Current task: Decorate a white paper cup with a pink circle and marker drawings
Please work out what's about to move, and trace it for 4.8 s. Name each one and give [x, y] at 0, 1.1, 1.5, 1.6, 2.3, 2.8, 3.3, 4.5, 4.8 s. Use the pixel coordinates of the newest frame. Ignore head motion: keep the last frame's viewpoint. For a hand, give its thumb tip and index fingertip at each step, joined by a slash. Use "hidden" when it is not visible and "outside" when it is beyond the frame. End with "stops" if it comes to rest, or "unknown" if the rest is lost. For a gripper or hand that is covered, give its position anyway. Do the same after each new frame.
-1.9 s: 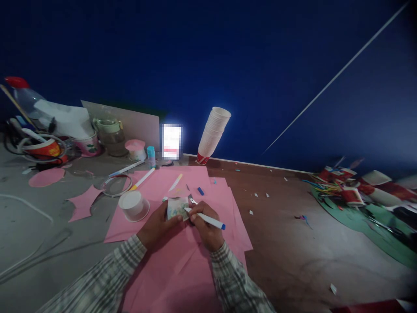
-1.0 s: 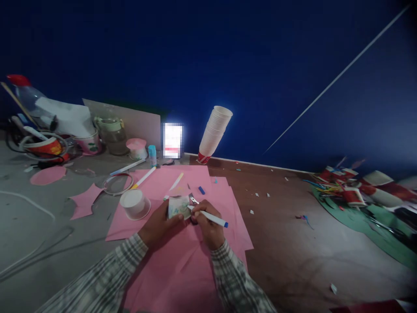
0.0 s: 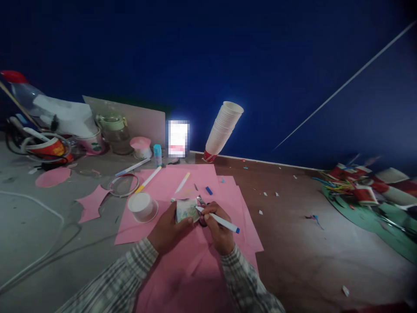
left hand: [194, 216]/[191, 203] [194, 215]/[191, 203] [190, 212]/[192, 202] [188, 212]/[191, 202] [189, 215]/[191, 202] [189, 213]/[191, 202] [188, 213]/[191, 201] [179, 203]/[191, 203] [180, 202]/[191, 202]
right hand: [206, 212]/[202, 216] [210, 213]/[205, 216] [209, 214]/[206, 212] [209, 215]/[205, 213] [207, 212]/[202, 211] [207, 213]/[200, 211] [206, 212]/[201, 214] [202, 220]/[196, 219] [201, 220]/[196, 219]

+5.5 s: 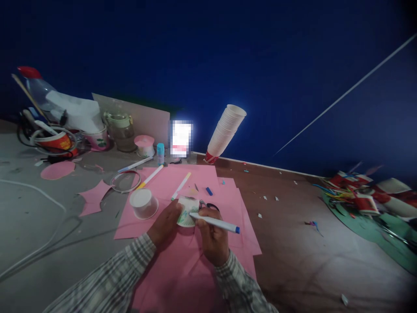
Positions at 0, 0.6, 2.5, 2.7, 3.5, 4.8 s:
right hand: [201, 218]/[197, 217] [201, 218]/[198, 216] [203, 215]/[198, 214] [205, 214]/[199, 213] [201, 217]/[196, 216] [198, 220]/[201, 204]

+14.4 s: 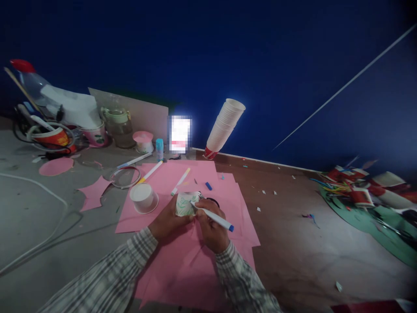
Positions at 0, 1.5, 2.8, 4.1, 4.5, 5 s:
white marker with blue end: [213, 217] [225, 211] [217, 214] [221, 205] [222, 189] [208, 190]
left hand: [196, 216]/[193, 196] [196, 215]/[194, 197] [191, 213]/[189, 196] [191, 217]/[193, 200] [190, 224]/[196, 207] [188, 214]/[191, 201]
right hand: [201, 210]/[194, 206] [213, 205]/[206, 202] [207, 205]/[201, 202] [213, 195]/[213, 185] [215, 187]/[214, 175] [210, 187]/[206, 175]

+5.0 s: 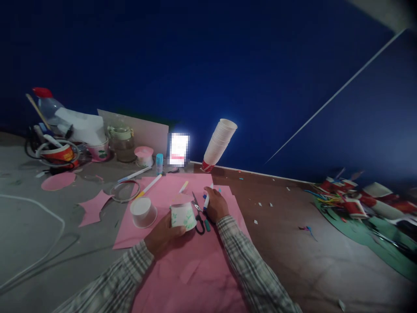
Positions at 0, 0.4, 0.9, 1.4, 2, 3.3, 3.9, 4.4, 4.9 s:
decorated white paper cup with pink circle: [183, 217] [184, 221] [181, 217] [178, 211] [181, 216] [191, 227] [197, 235] [192, 222] [187, 214]
white marker with blue end: [207, 203] [212, 214] [207, 221] [222, 208] [215, 210] [211, 195] [187, 183] [190, 191] [190, 191]
blue marker cap: [205, 197] [202, 205] [197, 210] [193, 213] [196, 216] [212, 183] [191, 179] [196, 182] [203, 187]
white marker with green end and yellowish cap: [184, 187] [184, 187] [184, 187] [184, 187] [184, 187] [184, 187] [176, 199] [208, 173] [227, 210]
left hand: [187, 228]/[190, 215] [179, 236]/[196, 218] [175, 230]/[191, 217] [173, 221]/[185, 206] [176, 228]/[186, 218] [197, 247]/[200, 224] [199, 256]/[205, 225] [196, 242]/[197, 215] [187, 224]/[185, 212]
right hand: [209, 199]/[205, 188] [199, 210]/[203, 200] [197, 213]/[198, 208] [212, 201]/[205, 201] [204, 203]/[199, 213] [207, 202]/[205, 186] [180, 198]/[172, 197] [216, 168]/[211, 167] [228, 200]/[224, 197]

